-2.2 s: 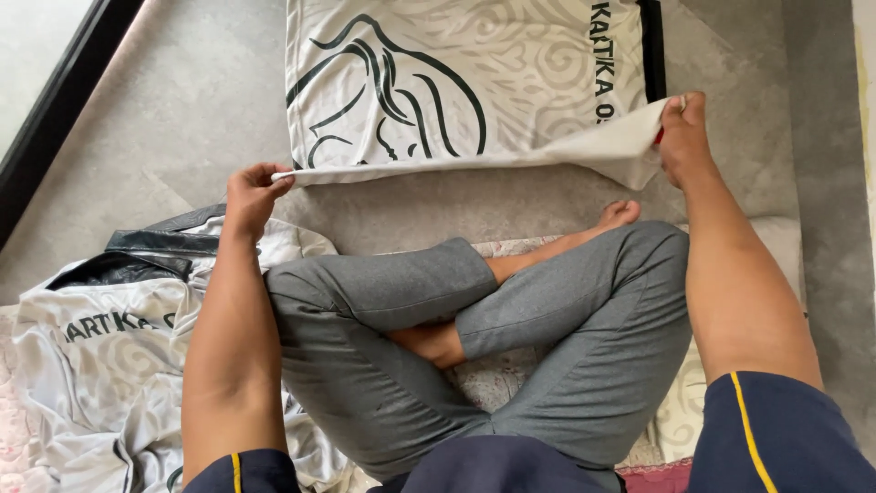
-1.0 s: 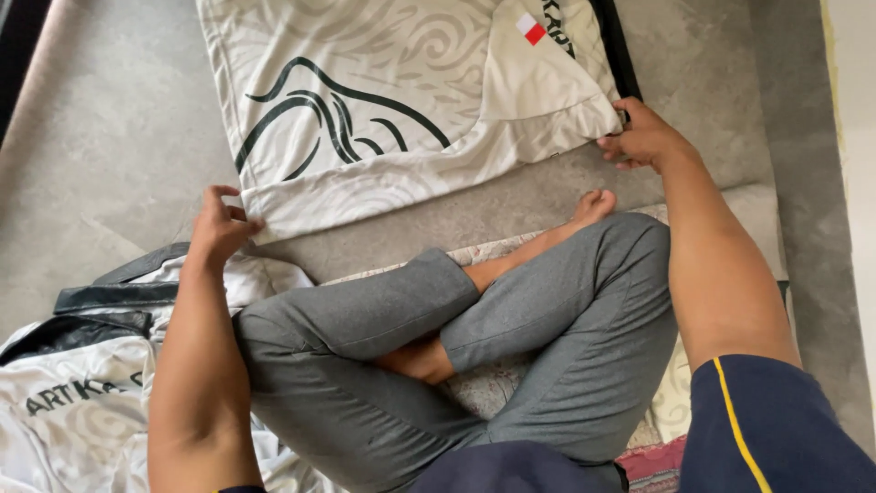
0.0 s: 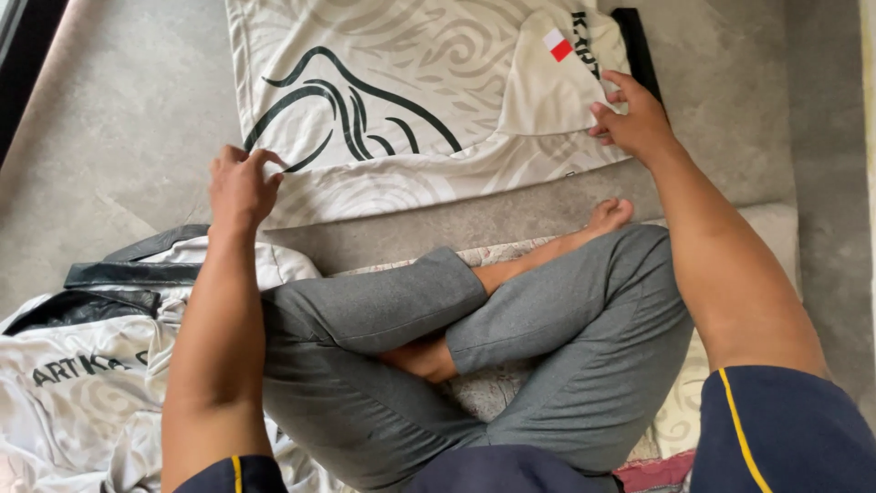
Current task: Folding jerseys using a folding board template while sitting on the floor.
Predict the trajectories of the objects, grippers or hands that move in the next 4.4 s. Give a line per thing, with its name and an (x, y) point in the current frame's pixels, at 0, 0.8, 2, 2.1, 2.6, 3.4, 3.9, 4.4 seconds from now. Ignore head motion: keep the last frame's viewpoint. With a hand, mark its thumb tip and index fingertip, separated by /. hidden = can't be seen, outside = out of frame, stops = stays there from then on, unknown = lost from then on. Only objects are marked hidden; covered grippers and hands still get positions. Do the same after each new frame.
left hand: (277, 177)/(276, 164) (249, 155)/(252, 149) (257, 220)/(253, 215) (265, 216)/(258, 209) (263, 219)/(260, 221) (258, 217)/(250, 213) (263, 213)/(251, 216) (275, 219)/(266, 216)
right hand: (598, 111)/(603, 77) (617, 90)/(613, 84) (661, 145)/(658, 128) (651, 151)/(655, 128) (656, 147)/(645, 135) (646, 144)/(645, 133) (648, 138)/(653, 137) (676, 136)/(676, 137)

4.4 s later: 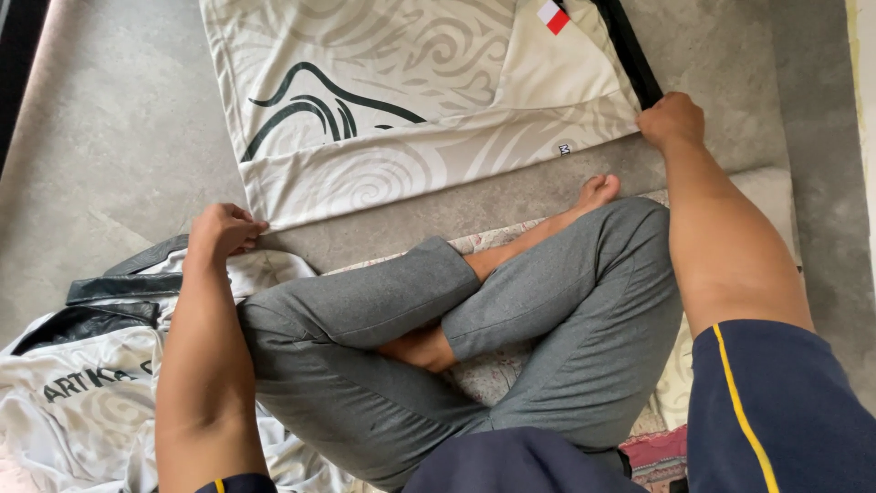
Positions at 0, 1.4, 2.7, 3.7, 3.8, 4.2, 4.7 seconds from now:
white patterned jersey with black collar: (428, 82) (427, 77) (404, 90) (402, 91) (400, 91) (405, 93) (411, 106)
left hand: (259, 230)/(249, 227) (286, 164)/(271, 167) (235, 178)/(221, 178) (243, 195)/(217, 186) (246, 209)/(220, 196) (249, 240)/(234, 228) (246, 249)/(238, 235)
right hand: (656, 117)/(657, 119) (632, 103)/(639, 95) (585, 108)/(580, 87) (578, 101)/(579, 73) (581, 98)/(576, 65) (591, 110)/(603, 73) (596, 121)/(609, 103)

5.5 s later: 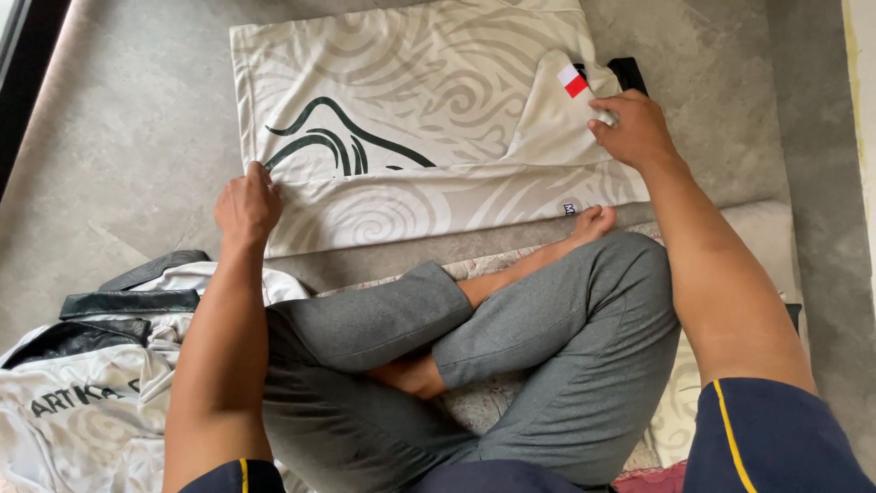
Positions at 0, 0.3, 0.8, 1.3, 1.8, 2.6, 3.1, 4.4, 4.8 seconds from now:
white patterned jersey with black collar: (438, 129) (441, 125) (437, 121) (453, 114) (458, 116) (450, 115) (446, 118) (434, 126) (434, 124)
left hand: (276, 190)/(264, 185) (337, 182)/(326, 151) (513, 133)/(508, 98) (559, 120)/(561, 65) (546, 119)/(535, 80) (513, 112)/(495, 94) (518, 131)/(509, 124) (510, 173)/(497, 131) (508, 169)/(494, 131)
right hand: (594, 127)/(591, 107) (589, 125)/(586, 101) (598, 105)/(595, 94) (596, 93)/(596, 92) (604, 100)/(604, 83) (604, 98)/(618, 83) (598, 127)/(594, 90) (596, 145)/(616, 101) (603, 164)/(613, 116)

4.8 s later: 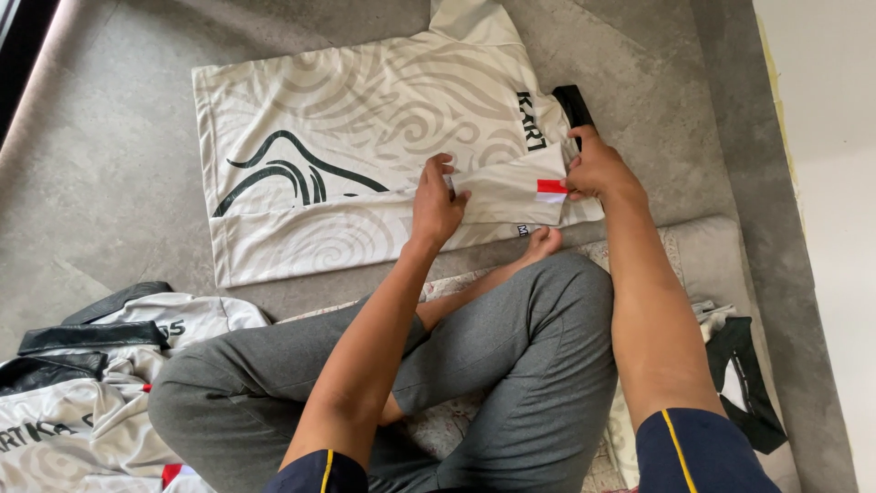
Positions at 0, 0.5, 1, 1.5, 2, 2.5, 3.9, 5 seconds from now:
white patterned jersey with black collar: (394, 156) (389, 159) (389, 162) (388, 158) (389, 160) (404, 160) (412, 152) (399, 145)
left hand: (468, 197)/(451, 162) (455, 189)/(447, 163) (454, 185)/(448, 170) (458, 180)/(449, 169) (466, 181)/(453, 161) (521, 236)/(506, 178) (297, 236)/(279, 185) (253, 209)/(250, 209)
right hand: (564, 188)/(572, 140) (560, 158)/(558, 140) (560, 151)/(558, 146) (550, 153)/(546, 141) (558, 143)/(563, 141) (559, 145)/(556, 136) (576, 214)/(573, 179) (578, 146)/(583, 134)

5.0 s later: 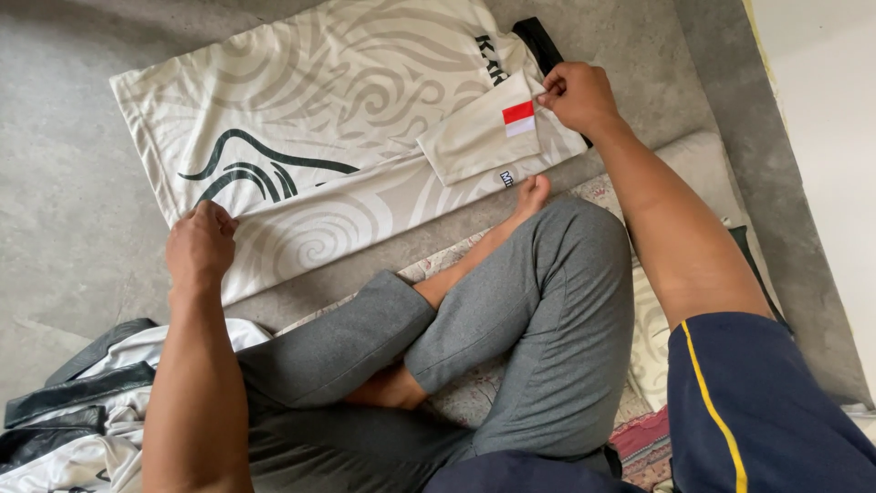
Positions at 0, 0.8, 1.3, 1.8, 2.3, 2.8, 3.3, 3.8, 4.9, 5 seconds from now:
white patterned jersey with black collar: (363, 134) (354, 140) (347, 142) (339, 142) (338, 142) (334, 140) (347, 142) (357, 140) stops
left hand: (225, 227)/(222, 228) (184, 286)/(158, 256) (190, 316)/(175, 299) (162, 268)/(141, 241) (145, 257)/(136, 253) (145, 255)/(122, 247) (230, 276)/(194, 256) (245, 269)/(204, 245) (174, 201)/(120, 175) (146, 175)/(95, 144)
right hand: (543, 103)/(547, 91) (577, 175)/(581, 148) (574, 172)/(570, 161) (563, 140)/(557, 123) (512, 108)/(519, 99) (515, 107)/(520, 93) (511, 165)/(510, 150) (538, 193)/(550, 149) (541, 43)/(519, 21) (530, 32)/(500, 9)

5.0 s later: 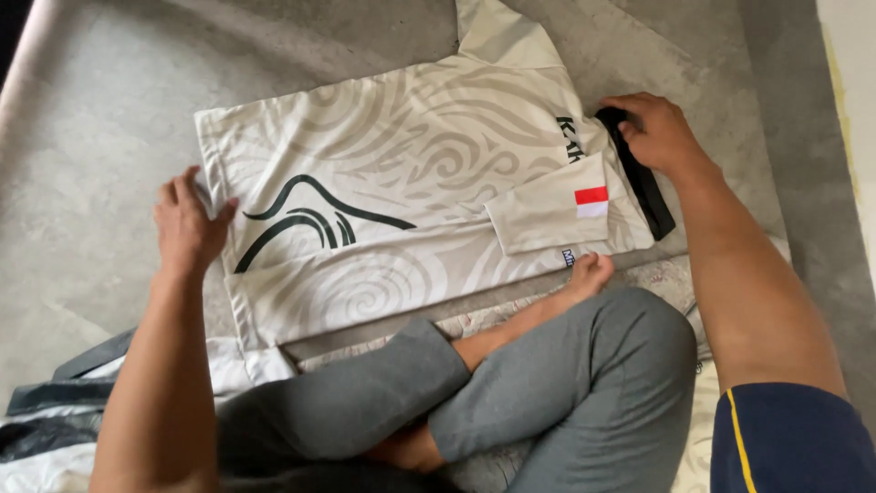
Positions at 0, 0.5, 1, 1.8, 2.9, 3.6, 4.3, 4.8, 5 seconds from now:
white patterned jersey with black collar: (424, 194) (414, 182) (416, 191) (421, 197) (457, 253) (445, 252) (439, 260) (439, 265) (444, 268)
left hand: (232, 204)/(192, 169) (168, 122)/(163, 103) (166, 109)/(167, 102) (168, 165)/(161, 154) (288, 318)/(281, 298) (274, 302)/(240, 275) (250, 277)/(216, 261) (249, 273)/(214, 242) (249, 281)/(246, 253)
right hand: (633, 129)/(606, 103) (628, 101)/(621, 91) (583, 39)/(567, 17) (572, 81)/(579, 67) (602, 251)/(594, 230) (558, 267)/(562, 263) (625, 173)/(631, 158) (614, 169)/(620, 142) (626, 155)/(623, 153)

